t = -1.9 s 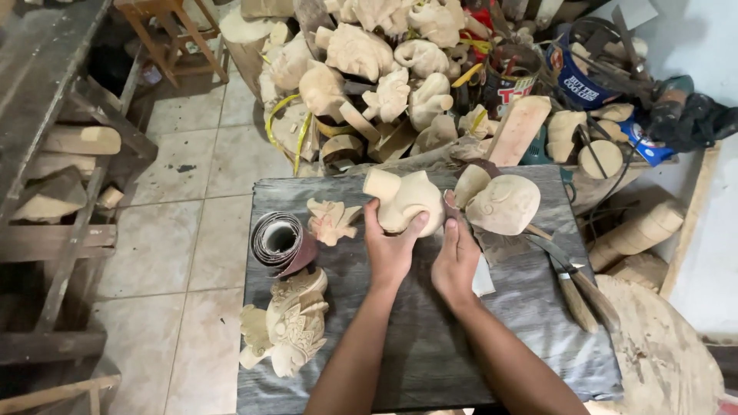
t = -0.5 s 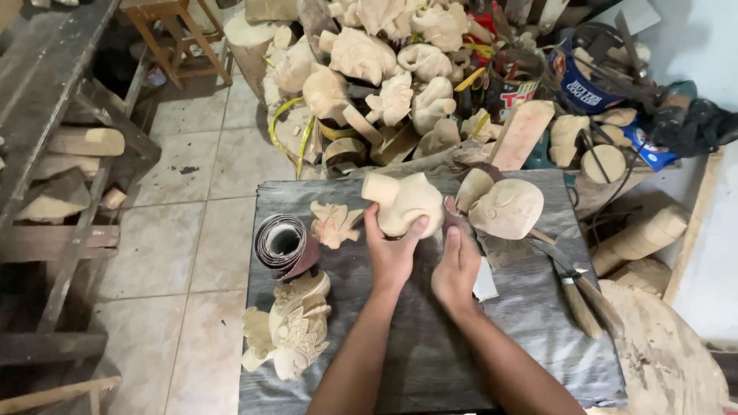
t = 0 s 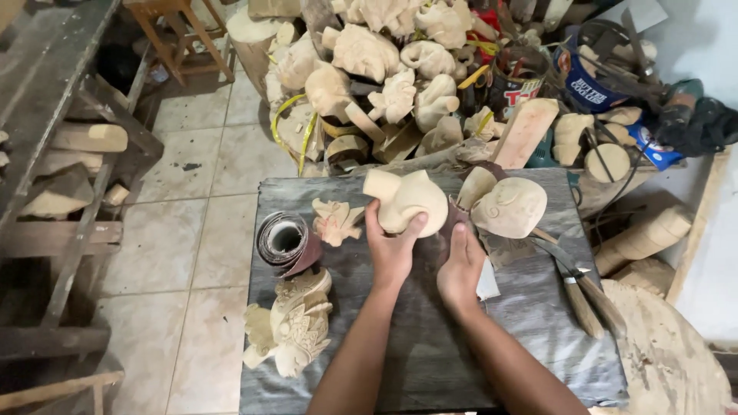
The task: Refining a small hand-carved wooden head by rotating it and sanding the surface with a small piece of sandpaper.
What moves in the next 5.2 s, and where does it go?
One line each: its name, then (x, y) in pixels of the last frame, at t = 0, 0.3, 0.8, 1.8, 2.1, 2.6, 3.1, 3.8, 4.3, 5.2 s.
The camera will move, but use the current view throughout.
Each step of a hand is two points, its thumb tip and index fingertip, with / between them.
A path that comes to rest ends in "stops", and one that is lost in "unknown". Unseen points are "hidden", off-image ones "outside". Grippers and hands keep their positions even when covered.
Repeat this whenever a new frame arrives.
small piece of sandpaper: (457, 214) (456, 215) (461, 213) (446, 201) (441, 203) (443, 201) (449, 198) (442, 213) stops
right hand: (463, 208)/(439, 217) (456, 210)/(433, 218) (461, 211)/(439, 217) (447, 218)/(450, 188) (440, 226)/(444, 196) (443, 222)/(446, 192) (451, 216)/(451, 188) (446, 228)/(441, 202) stops

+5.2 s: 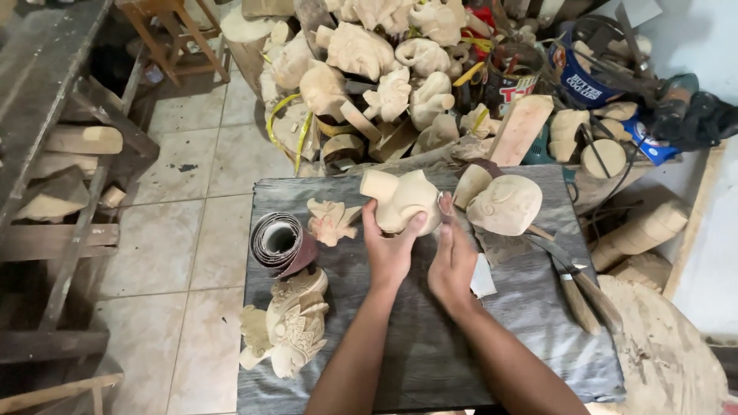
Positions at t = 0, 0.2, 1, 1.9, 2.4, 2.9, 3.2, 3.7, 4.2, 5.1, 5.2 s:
small carved wooden head with neck peg: (405, 199) (407, 200) (411, 203) (409, 201) (418, 204) (407, 200) (411, 202) (409, 202) (408, 202) (408, 200) (419, 205)
small piece of sandpaper: (443, 207) (445, 205) (451, 198) (447, 201) (458, 198) (446, 206) (451, 203) (449, 208) (449, 210) (449, 207) (460, 202)
left hand: (426, 215)/(382, 196) (430, 218)/(386, 197) (432, 221)/(387, 197) (428, 217)/(384, 196) (436, 224)/(392, 199) (429, 217)/(383, 198) (431, 220)/(389, 199) (429, 218)/(385, 197) (430, 219)/(384, 198) (426, 217)/(389, 200) (438, 225)/(401, 204)
right hand: (448, 225)/(441, 201) (448, 220)/(439, 200) (455, 211)/(447, 192) (457, 217)/(444, 198) (463, 200)/(441, 213) (455, 217)/(441, 203) (460, 220)/(444, 233) (455, 215)/(443, 206) (454, 223)/(438, 211) (456, 223)/(450, 199) (463, 216)/(447, 226)

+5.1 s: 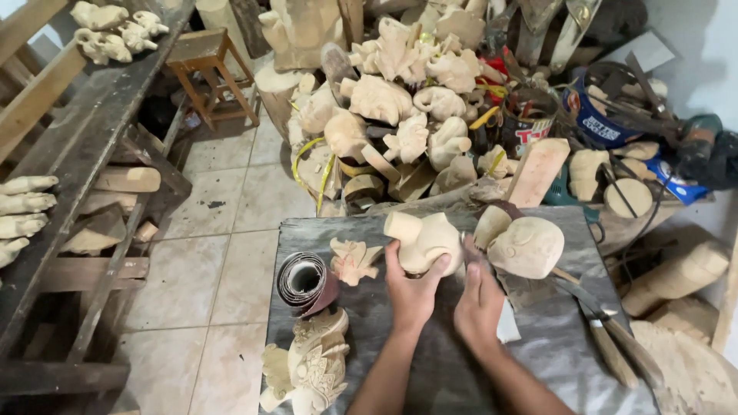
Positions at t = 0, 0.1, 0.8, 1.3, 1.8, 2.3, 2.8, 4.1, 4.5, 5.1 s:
small carved wooden head with neck peg: (428, 241) (439, 246) (427, 240) (428, 243) (437, 246) (443, 248) (439, 247) (431, 243) (440, 248) (438, 247)
left hand: (446, 258)/(409, 240) (458, 266)/(420, 245) (446, 258)/(409, 237) (446, 259)/(411, 240) (459, 263)/(410, 240) (462, 268)/(424, 244) (456, 267)/(418, 242) (448, 260)/(412, 240) (455, 265)/(418, 242) (456, 267)/(418, 240)
right hand: (476, 264)/(469, 240) (483, 257)/(467, 267) (472, 270)/(465, 246) (475, 271)/(468, 247) (481, 255)/(463, 256) (485, 257)/(472, 273) (483, 260)/(468, 253) (476, 264)/(470, 241) (483, 261)/(470, 277) (482, 255)/(467, 257)

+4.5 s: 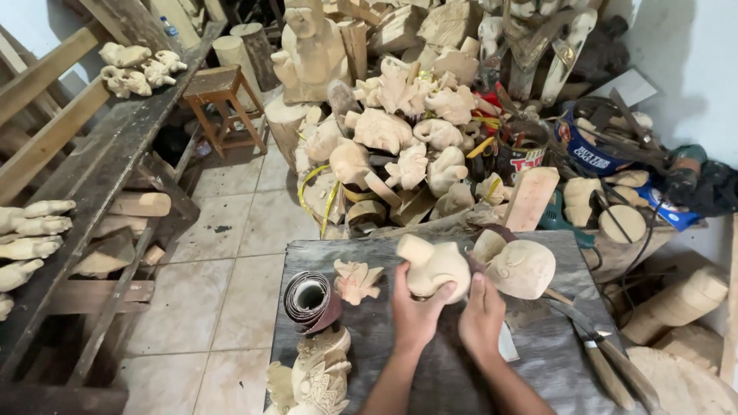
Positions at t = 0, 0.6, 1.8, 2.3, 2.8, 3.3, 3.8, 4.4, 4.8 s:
small piece of sandpaper: (475, 263) (474, 261) (467, 265) (468, 263) (460, 263) (458, 270) (468, 262) (463, 270) (474, 263)
right hand: (479, 281)/(467, 297) (477, 275)/(464, 278) (470, 280)/(468, 256) (472, 278)/(463, 275) (464, 282)/(460, 255) (463, 289)/(459, 265) (474, 277)/(469, 254) (470, 286)/(463, 263) (477, 276)/(461, 278)

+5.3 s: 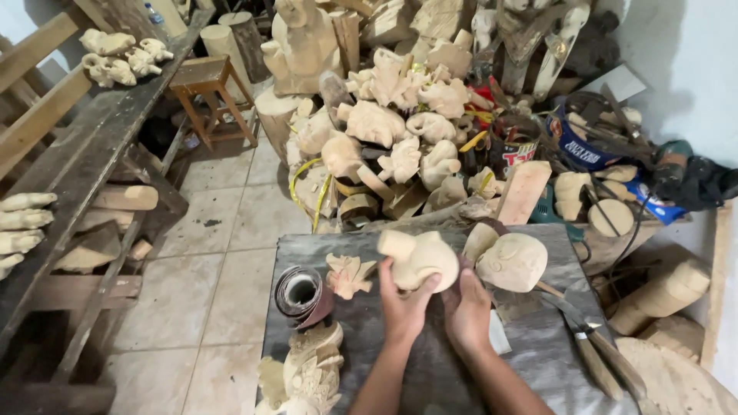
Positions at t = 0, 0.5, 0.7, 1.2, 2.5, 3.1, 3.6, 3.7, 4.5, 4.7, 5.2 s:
small piece of sandpaper: (465, 264) (457, 276) (466, 265) (464, 255) (447, 259) (452, 256) (449, 260) (461, 253) (445, 259) (448, 260) (464, 257)
right hand: (449, 282)/(451, 264) (461, 283)/(453, 264) (468, 274)/(458, 258) (466, 270)/(460, 250) (452, 280)/(456, 250) (457, 273)/(456, 248) (454, 281)/(451, 255) (462, 262)/(457, 246) (454, 283)/(449, 257) (452, 282)/(450, 254) (466, 271)/(462, 249)

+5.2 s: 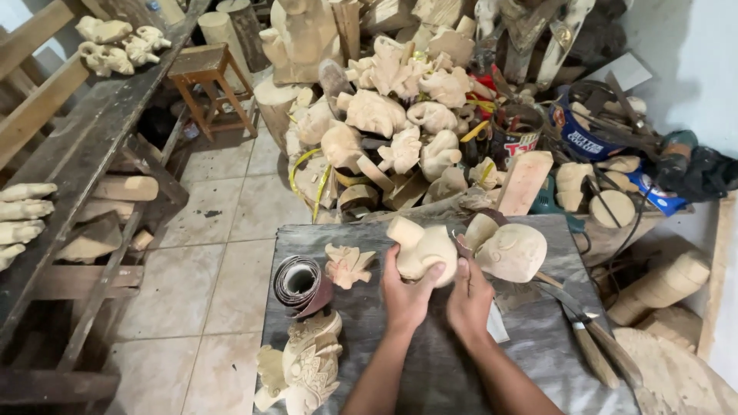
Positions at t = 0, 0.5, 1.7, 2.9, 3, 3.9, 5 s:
small carved wooden head with neck peg: (424, 250) (427, 251) (421, 253) (412, 259) (417, 260) (428, 254) (434, 258)
small piece of sandpaper: (462, 248) (463, 248) (461, 253) (442, 262) (447, 264) (451, 270) (454, 271)
left hand: (441, 266)/(404, 245) (446, 269)/(404, 244) (436, 269)/(402, 250) (437, 278)/(393, 242) (441, 280)/(401, 244) (437, 280)/(414, 241) (436, 284)/(423, 243)
right hand: (464, 262)/(461, 240) (466, 256)/(450, 258) (467, 263)/(456, 244) (444, 282)/(444, 249) (451, 283)/(449, 247) (451, 281)/(456, 247) (447, 282)/(459, 246)

